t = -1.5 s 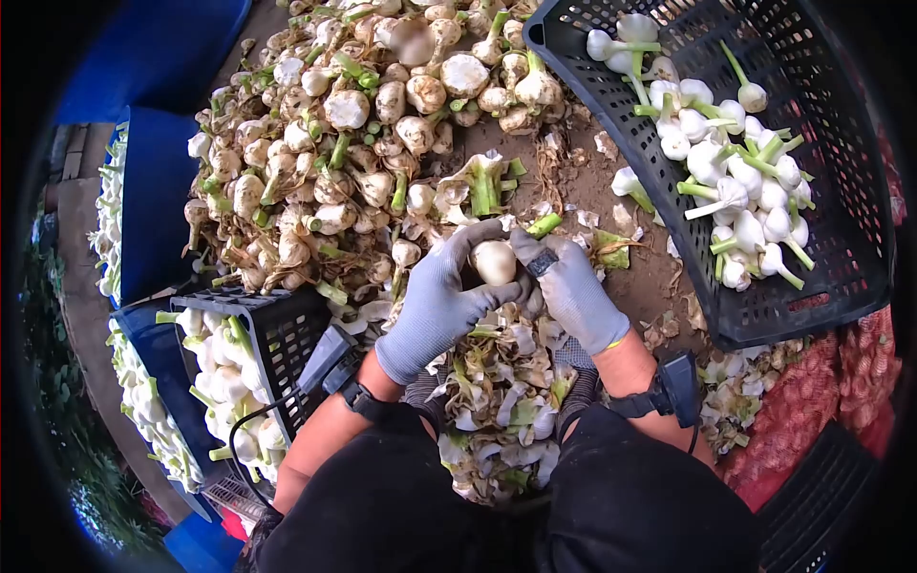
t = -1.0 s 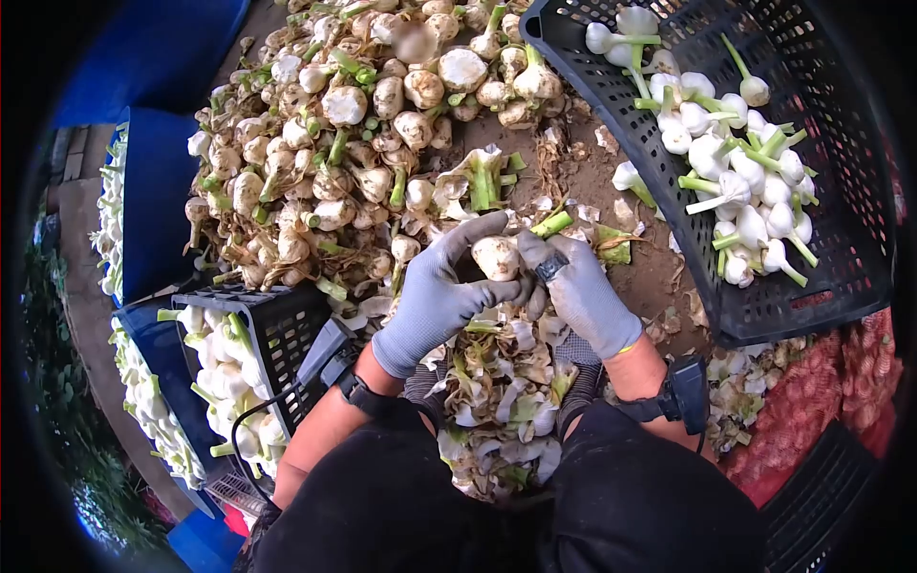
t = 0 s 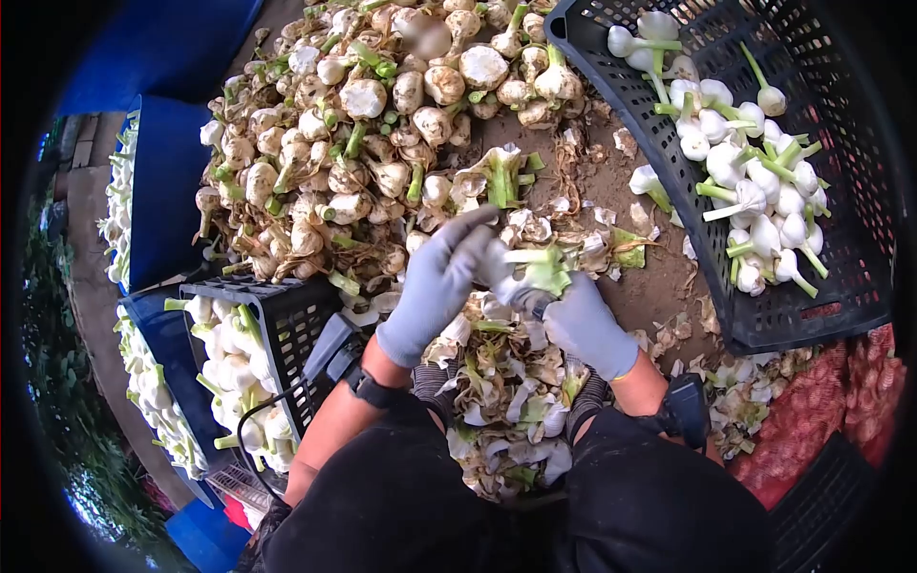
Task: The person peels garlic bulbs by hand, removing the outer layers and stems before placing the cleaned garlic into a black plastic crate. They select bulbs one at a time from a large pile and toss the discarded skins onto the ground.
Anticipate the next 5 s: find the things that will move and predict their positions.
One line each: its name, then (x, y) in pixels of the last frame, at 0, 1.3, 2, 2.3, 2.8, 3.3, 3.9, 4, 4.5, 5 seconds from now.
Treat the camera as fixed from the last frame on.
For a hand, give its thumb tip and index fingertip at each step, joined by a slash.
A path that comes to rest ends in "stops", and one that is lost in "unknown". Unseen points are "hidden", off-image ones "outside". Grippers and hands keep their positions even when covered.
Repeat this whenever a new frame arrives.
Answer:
garlic bulb with green stem: (494, 261) (568, 188) (656, 83) stops
garlic bulb with green stem: (417, 242) (417, 242) (417, 242) (417, 242) (416, 245) (504, 239) (506, 255) (502, 250) (504, 256) (494, 239)
left hand: (492, 237)/(496, 214) (570, 182)/(568, 160) (563, 239)/(571, 225) (528, 247)/(526, 234) (428, 252)/(428, 231) (500, 257)/(501, 214) (491, 256)/(507, 226) (468, 234)/(515, 223) (516, 285)/(516, 222) (455, 225)/(509, 226)
right hand: (528, 290)/(514, 276) (595, 250)/(579, 227) (596, 188)/(505, 199) (527, 230)/(488, 240) (498, 379)/(469, 370) (532, 235)/(515, 230) (541, 255)/(527, 251) (544, 255)/(538, 246) (526, 239)/(517, 257) (531, 252)/(544, 250)

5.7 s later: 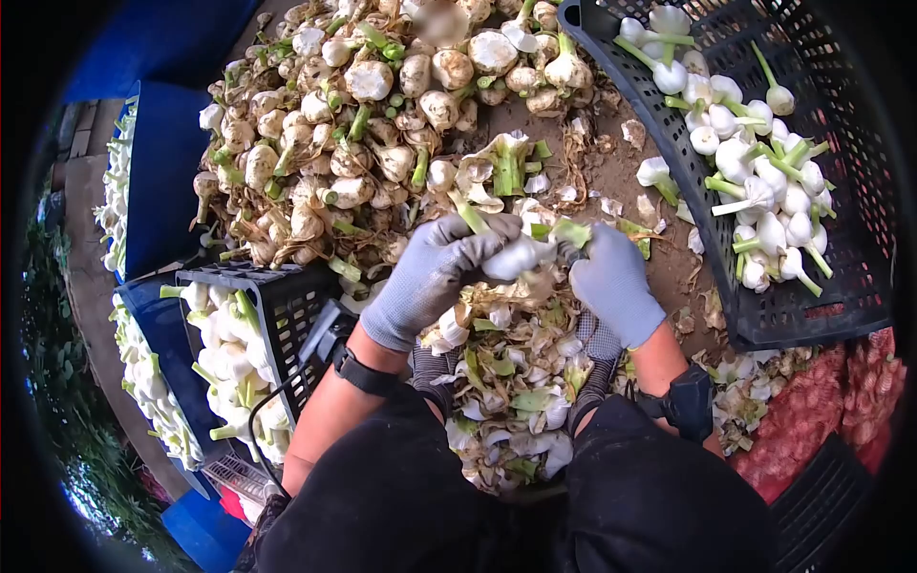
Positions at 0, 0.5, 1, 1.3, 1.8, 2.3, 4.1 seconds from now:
garlic bulb with green stem: (504, 255) (483, 223) (571, 179) (766, 104) stops
large garlic bulb: (441, 175) (441, 175) (441, 175) (441, 175) (437, 199) (511, 267) (502, 232)
left hand: (497, 237)/(511, 231) (458, 197)/(482, 197) (549, 210)/(532, 149) (428, 175)/(417, 142) (442, 226)/(429, 180) (533, 300)/(520, 228) (525, 258)/(509, 196)
right hand: (561, 260)/(561, 242) (558, 247)/(550, 221) (565, 259)/(538, 246) (568, 263)/(546, 219) (566, 275)/(539, 236) (529, 247)/(520, 259) (568, 227)/(558, 212)

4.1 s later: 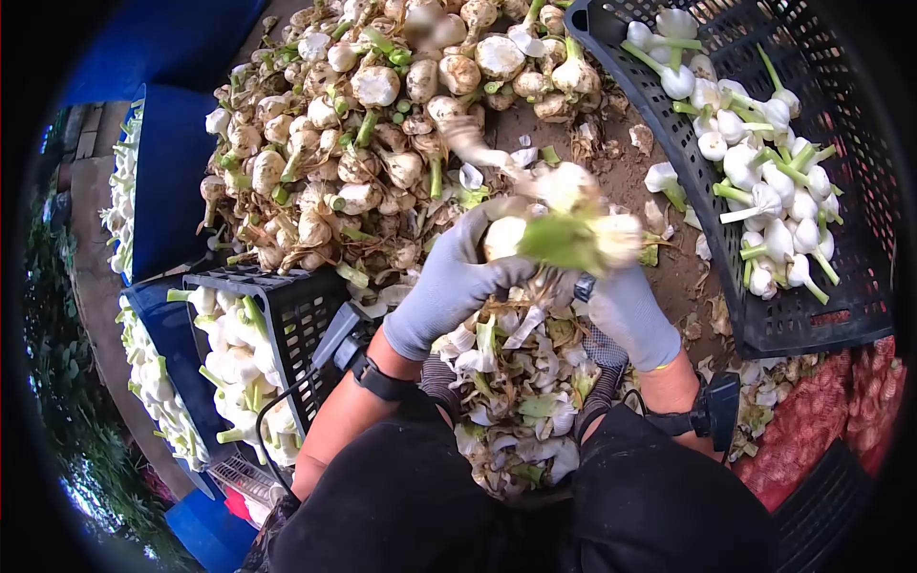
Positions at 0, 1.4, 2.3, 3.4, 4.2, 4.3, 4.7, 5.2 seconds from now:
large garlic bulb: (510, 241) (449, 218) hidden hidden hidden hidden hidden hidden
garlic bulb with long stem: hidden hidden (506, 302) (541, 256) (533, 255) (528, 250) (533, 235) (528, 235)
small paring knife: hidden hidden (532, 287) (560, 260) (561, 263) (558, 264) (565, 275) (567, 295)
left hand: (533, 267)/(518, 205) (425, 206)/(467, 179) (485, 295)/(490, 276) (547, 277)/(536, 224) (543, 282)/(533, 223) (544, 284)/(529, 221) (519, 225)/(549, 211) (528, 239)/(517, 191)
right hand: (576, 235)/(566, 220) (641, 265)/(640, 256) (545, 259)/(520, 257) (572, 220)/(560, 262) (563, 229)/(546, 237) (557, 231)/(540, 245) (573, 243)/(571, 251) (574, 271)/(558, 265)

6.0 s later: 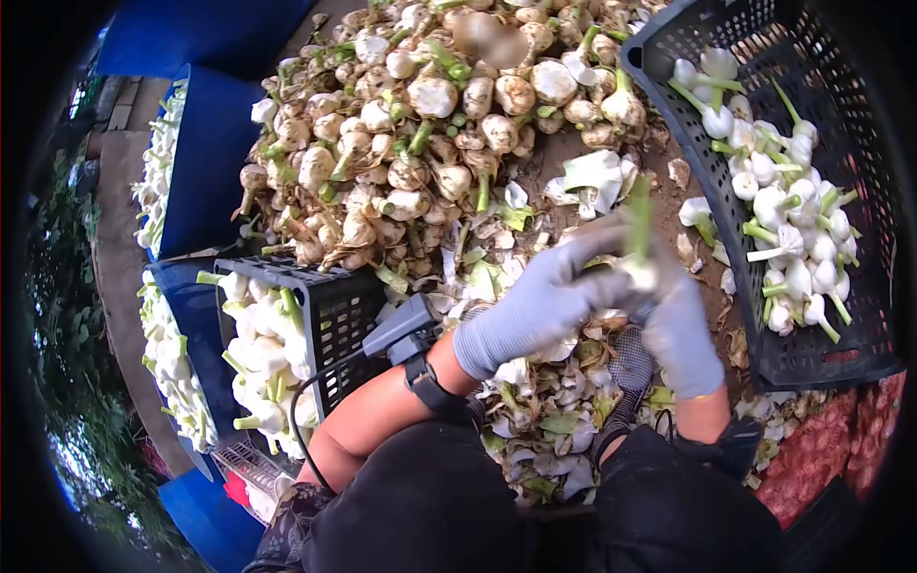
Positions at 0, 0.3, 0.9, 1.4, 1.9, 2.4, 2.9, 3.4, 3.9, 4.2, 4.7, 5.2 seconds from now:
garlic bulb with long stem: (638, 271) (847, 180) (819, 156) stops
garlic bulb with long stem: hidden (447, 163) (581, 275) (570, 275) (563, 252) (571, 250) (554, 289) (782, 133) (735, 149) stops
large garlic bulb with green stem: hidden hidden hidden hidden hidden hidden hidden hidden hidden hidden (377, 189) (539, 247)
left hand: (600, 260)/(603, 217) (465, 192)/(469, 166) (600, 313)/(604, 244) (577, 291)/(592, 246) (568, 260)/(568, 215) (574, 258)/(580, 228) (541, 267)/(576, 256) (551, 70)/(585, 48) (537, 367)/(558, 338) (518, 443)/(537, 437) (419, 216)/(405, 183) (547, 274)/(536, 214)
right hand: (623, 290)/(641, 211) (755, 260)/(704, 183) (620, 256)/(598, 265) (611, 271)/(593, 265) (603, 274)/(601, 242) (602, 302)/(586, 280) (641, 294)/(636, 275) (607, 297)/(590, 251) (573, 319)/(555, 291) (552, 421)/(532, 414) (594, 348)/(582, 333) (566, 243)/(549, 230)

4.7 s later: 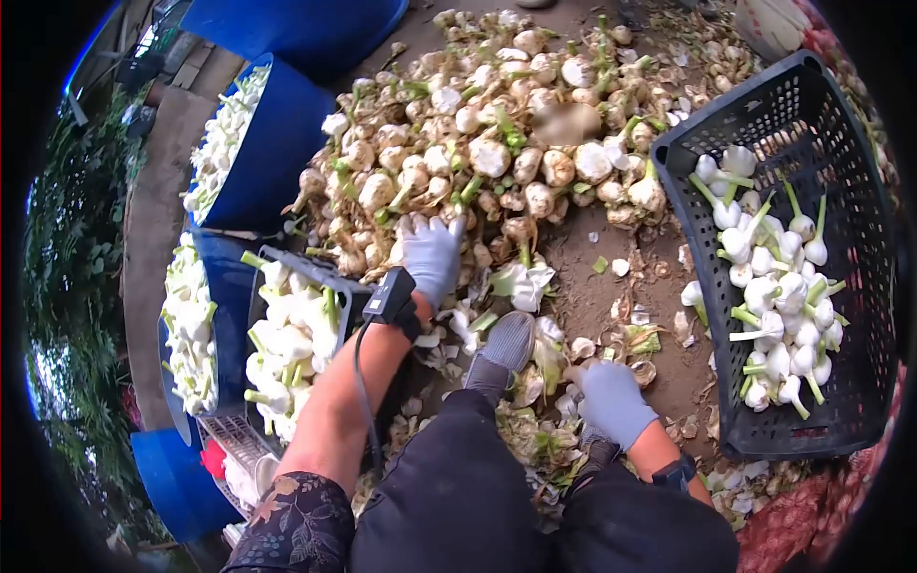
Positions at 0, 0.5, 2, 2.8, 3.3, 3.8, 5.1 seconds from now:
large garlic bulb with green stem: (427, 225) (553, 302) (566, 302) (525, 285) (458, 263) (464, 280) hidden
garlic bulb with thick stem: (520, 229) (520, 229) (520, 229) (520, 229) (520, 229) (520, 229) (551, 313)
left hand: (457, 256)/(452, 226) (555, 324)/(555, 275) (559, 341)/(560, 267) (528, 287)/(532, 249) (450, 256)/(477, 242) (439, 255)/(464, 252) (559, 342)/(562, 282)
right hand: (583, 397)/(576, 382) (575, 303)/(564, 290) (587, 314)/(576, 288) (551, 335)/(542, 305) (529, 455)/(524, 438) (496, 362)/(483, 353) (571, 310)/(558, 319)

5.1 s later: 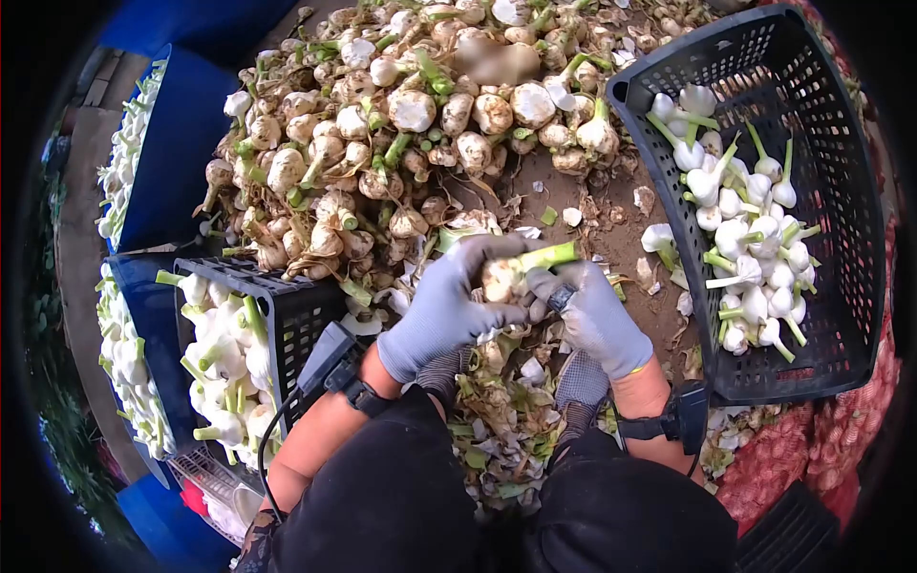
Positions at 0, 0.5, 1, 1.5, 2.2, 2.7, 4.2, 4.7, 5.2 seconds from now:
garlic bulb with thick stem: (504, 278) (494, 275) (510, 258) (545, 291) (536, 231) (527, 229) (807, 216) stops
garlic bulb with green stem: (407, 223) (407, 223) (407, 223) (407, 223) (407, 223) (407, 223) (545, 282) (535, 258) (521, 282)
left hand: (525, 317)/(519, 246) (467, 238)/(524, 252) (509, 264)/(492, 225) (536, 264)/(541, 252) (519, 223)/(543, 227) (507, 224)/(536, 226) (563, 320)/(569, 244) (554, 262)/(549, 233) (536, 256)/(533, 253)
right hand: (533, 277)/(519, 288) (566, 287)/(552, 267) (544, 288)/(535, 273) (591, 301)/(583, 283) (557, 262)/(567, 237) (559, 269)/(563, 250) (587, 274)/(570, 293) (568, 281)/(564, 268) (562, 302)/(557, 293)

